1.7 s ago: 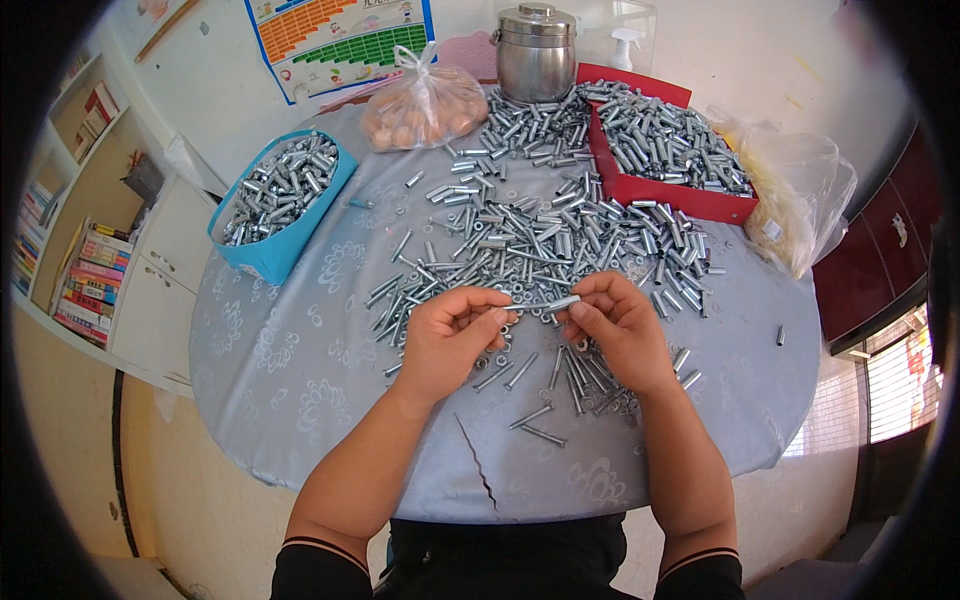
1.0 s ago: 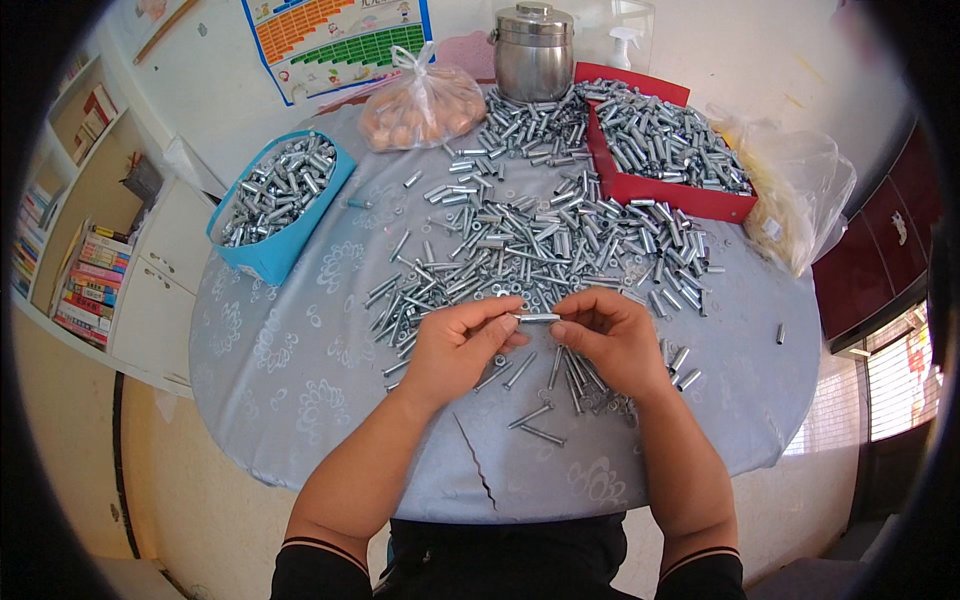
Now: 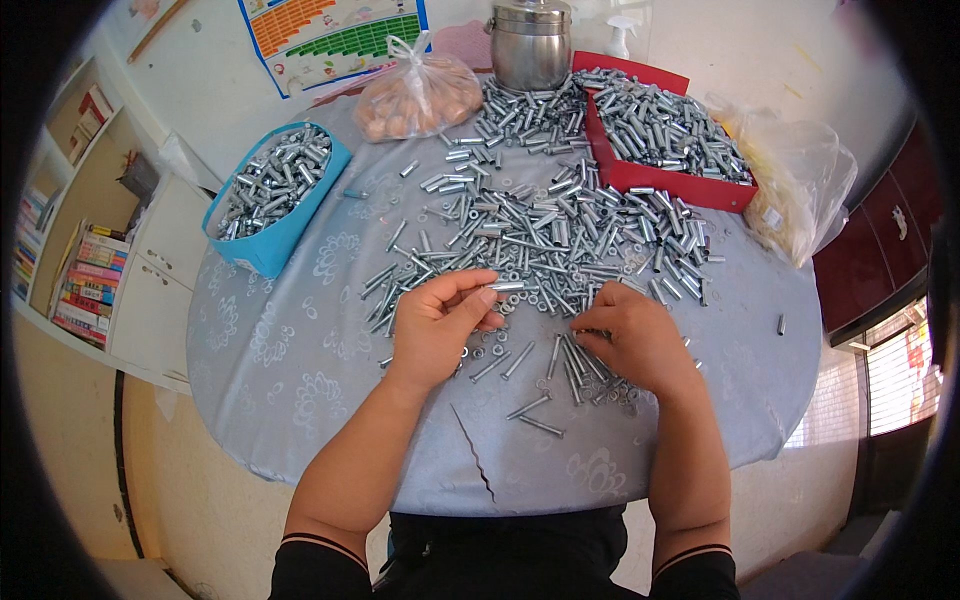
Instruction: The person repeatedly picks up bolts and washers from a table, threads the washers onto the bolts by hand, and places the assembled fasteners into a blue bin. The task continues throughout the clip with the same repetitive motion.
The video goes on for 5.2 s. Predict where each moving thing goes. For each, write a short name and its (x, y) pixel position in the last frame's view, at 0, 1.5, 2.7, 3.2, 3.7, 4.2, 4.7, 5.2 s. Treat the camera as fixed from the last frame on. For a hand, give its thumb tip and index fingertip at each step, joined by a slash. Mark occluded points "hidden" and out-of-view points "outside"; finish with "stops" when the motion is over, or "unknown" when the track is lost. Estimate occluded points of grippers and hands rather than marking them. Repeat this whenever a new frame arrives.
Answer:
steel bolt: (506, 286) (523, 301) (508, 285) (529, 302) (530, 303) (532, 307) (488, 271) (451, 251)
metal sleeve: (509, 285) (528, 301) (511, 284) (530, 302) (531, 302) (534, 308) (491, 270) (453, 249)
left hand: (488, 291)/(494, 276) (506, 308)/(513, 292) (490, 293)/(499, 276) (510, 313)/(519, 294) (510, 314)/(518, 295) (512, 318)/(521, 301) (475, 282)/(481, 266) (437, 264)/(441, 247)
right hand: (589, 338)/(583, 327) (560, 314)/(561, 299) (559, 369)/(552, 360) (570, 307)/(572, 295) (565, 311)/(566, 297) (562, 316)/(564, 301) (607, 289)/(608, 281) (551, 336)/(537, 325)

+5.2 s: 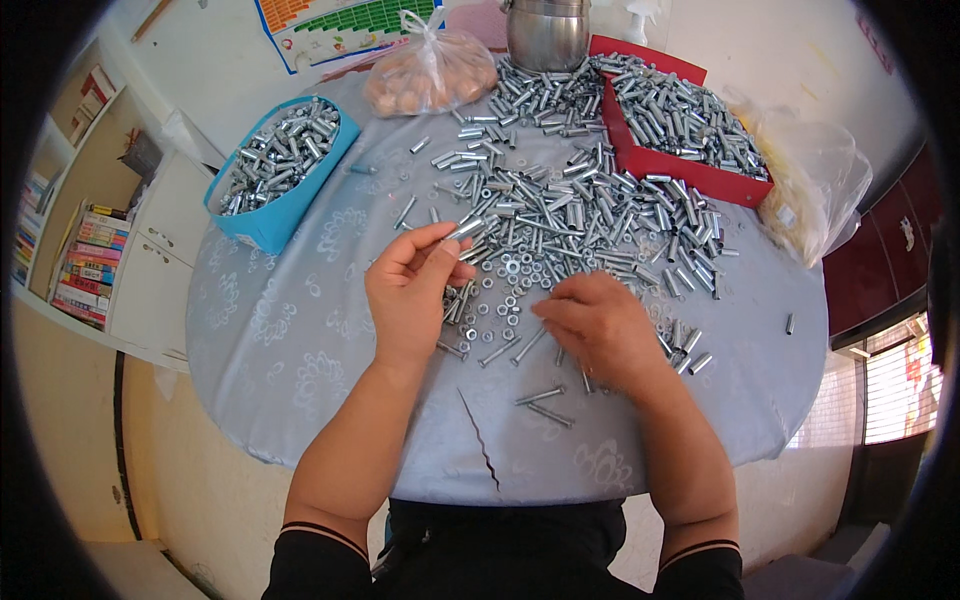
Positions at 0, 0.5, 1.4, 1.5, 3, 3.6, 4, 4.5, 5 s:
steel bolt: (463, 229) (505, 256) (541, 289) (537, 284) (538, 288) (542, 293) (546, 289) hidden hidden
metal sleeve: (466, 228) (510, 254) (542, 289) (538, 284) (540, 288) (545, 293) (547, 289) hidden hidden
left hand: (449, 243)/(453, 226) (485, 266)/(490, 249) (518, 297)/(528, 280) (517, 294)/(526, 277) (515, 295)/(525, 278) (522, 304)/(532, 284) (524, 298)/(533, 280) (444, 242)/(453, 228) (457, 265)/(453, 252)
right hand: (563, 322)/(550, 310) (565, 295)/(567, 280) (579, 286)/(576, 290) (580, 283)/(576, 282) (571, 298)/(573, 294) (568, 297)/(566, 294) (572, 292)/(567, 288) (603, 325)/(590, 309) (679, 237)/(661, 231)

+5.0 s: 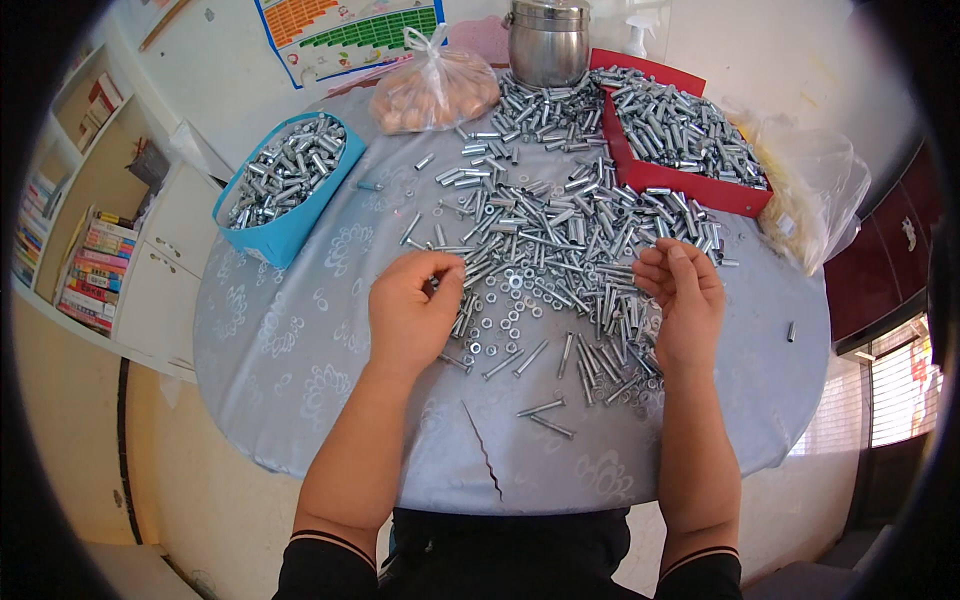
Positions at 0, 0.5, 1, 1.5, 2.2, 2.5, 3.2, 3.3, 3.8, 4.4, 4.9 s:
steel bolt: hidden hidden (510, 292) (533, 296) (534, 302) (535, 297) (541, 302) (542, 304) (542, 298) (480, 254) (490, 258)
metal sleeve: hidden hidden hidden (580, 284) (565, 295) (568, 290) (552, 303) (552, 303) (543, 298) (483, 252) (493, 256)
left hand: (460, 280)/(457, 268) (467, 322)/(458, 314) (497, 299)/(499, 286) (511, 309)/(514, 293) (515, 313)/(517, 297) (518, 313)/(522, 293) (525, 312)/(535, 293) (527, 314)/(536, 292) (519, 303)/(526, 288) (464, 261)/(467, 247) (475, 269)/(479, 253)
right hand: (677, 250)/(659, 243) (711, 246)/(698, 242) (646, 287)/(644, 267) (599, 281)/(592, 273) (588, 290)/(583, 284) (588, 293)/(583, 281) (574, 313)/(575, 301) (574, 313)/(575, 301) (574, 308)/(573, 296) (553, 317)/(549, 301) (550, 320)/(543, 311)

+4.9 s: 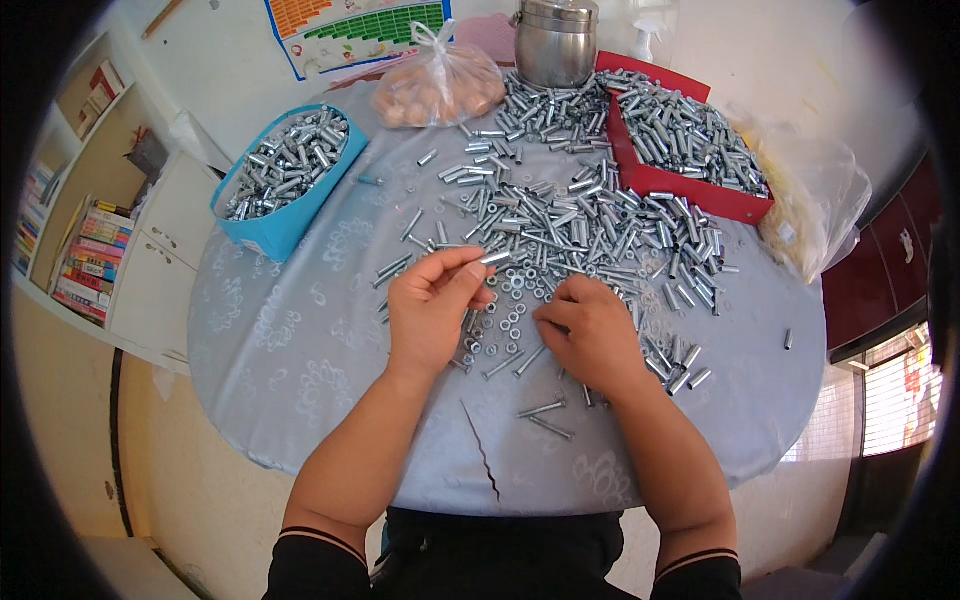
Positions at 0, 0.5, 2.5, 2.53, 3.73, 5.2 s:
steel bolt: (492, 258) (538, 296) (523, 283) (523, 284) (526, 284) (541, 301)
metal sleeve: (495, 256) (539, 296) (526, 283) (526, 284) (529, 282) (542, 301)
left hand: (477, 269)/(482, 253) (516, 300)/(524, 285) (504, 287)/(510, 274) (506, 289)/(512, 275) (506, 288)/(514, 275) (521, 306)/(528, 291)
right hand: (550, 322)/(543, 313) (572, 307)/(573, 299) (554, 317)/(555, 311) (558, 314)/(559, 306) (567, 341)/(565, 327) (577, 302)/(573, 297)

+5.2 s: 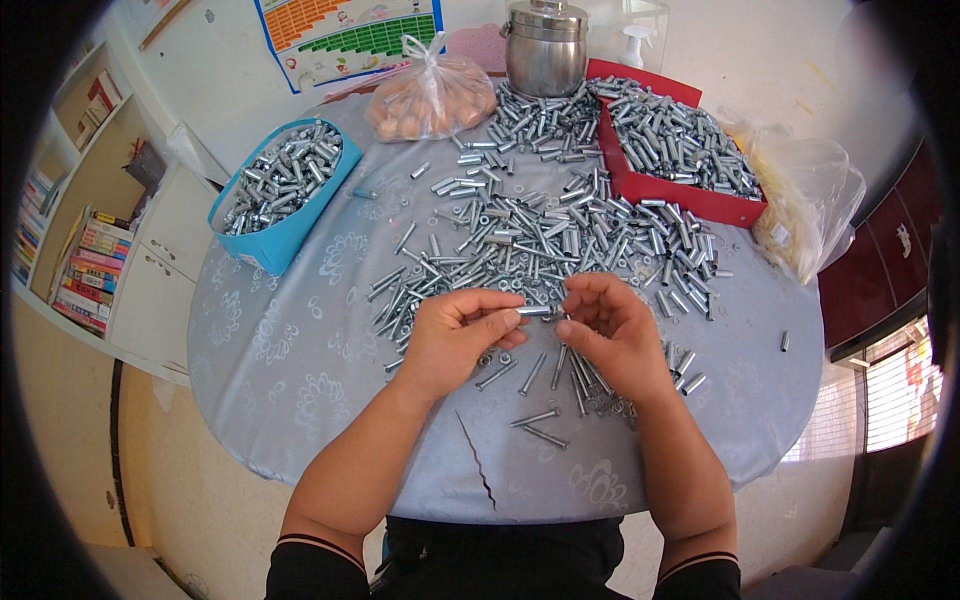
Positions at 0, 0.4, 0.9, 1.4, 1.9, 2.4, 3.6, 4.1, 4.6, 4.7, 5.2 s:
steel bolt: hidden hidden hidden hidden hidden hidden hidden (491, 295) (496, 301) (495, 299) (509, 305)
metal sleeve: hidden hidden hidden hidden hidden hidden hidden hidden (611, 303) (594, 305) (551, 321)
right hand: (568, 311)/(565, 306) (565, 312)/(560, 318) (566, 313)/(560, 313) (561, 321)/(560, 314) (579, 334)/(571, 324) (659, 260)/(642, 247) (646, 281)/(644, 280) (627, 332)/(624, 314) (619, 320)/(617, 294) (597, 320)/(594, 294) (559, 337)/(559, 317)

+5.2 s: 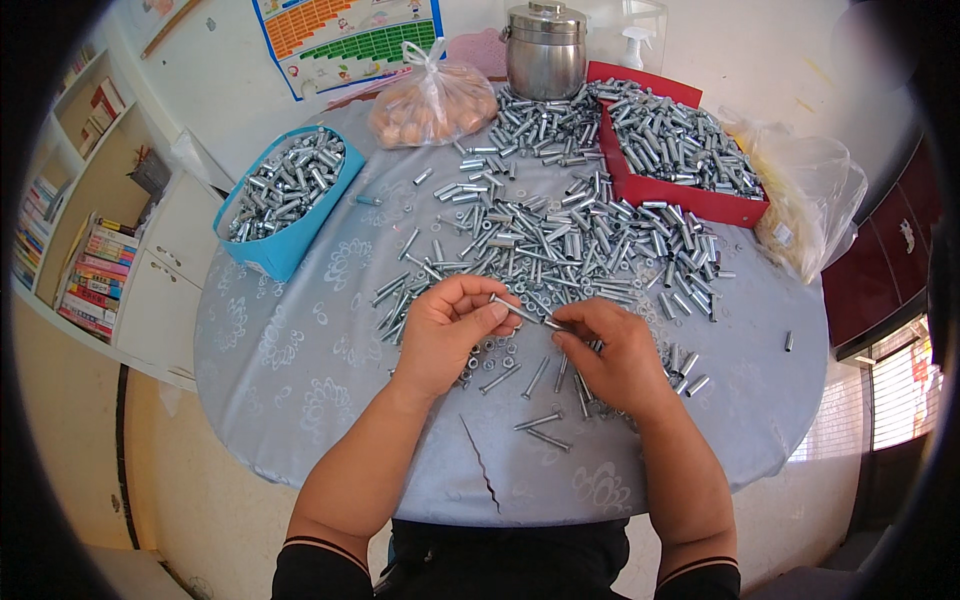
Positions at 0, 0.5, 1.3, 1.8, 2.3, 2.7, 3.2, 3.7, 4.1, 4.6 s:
steel bolt: (513, 309) (512, 308) (531, 312) (532, 321) (532, 321) (529, 320) (517, 299) (519, 304) (522, 308) (528, 312)
metal sleeve: (555, 324) (551, 320) (545, 314) (537, 321) (535, 321) (530, 320) (520, 297) (523, 304) (527, 308) (532, 312)
left hand: (500, 305)/(504, 289) (499, 305)/(507, 291) (518, 325)/(525, 299) (522, 333)/(530, 313) (521, 333)/(530, 310) (520, 329)/(526, 310) (500, 305)/(509, 289) (504, 309)/(512, 294) (511, 315)/(518, 297) (517, 322)/(525, 304)
right hand: (563, 340)/(563, 320) (563, 335)/(561, 316) (569, 327)/(568, 314) (567, 328)/(564, 316) (566, 332)/(566, 318) (565, 334)/(566, 321) (628, 284)/(626, 277) (634, 314)/(636, 307) (629, 313)/(632, 305) (592, 324)/(597, 321)

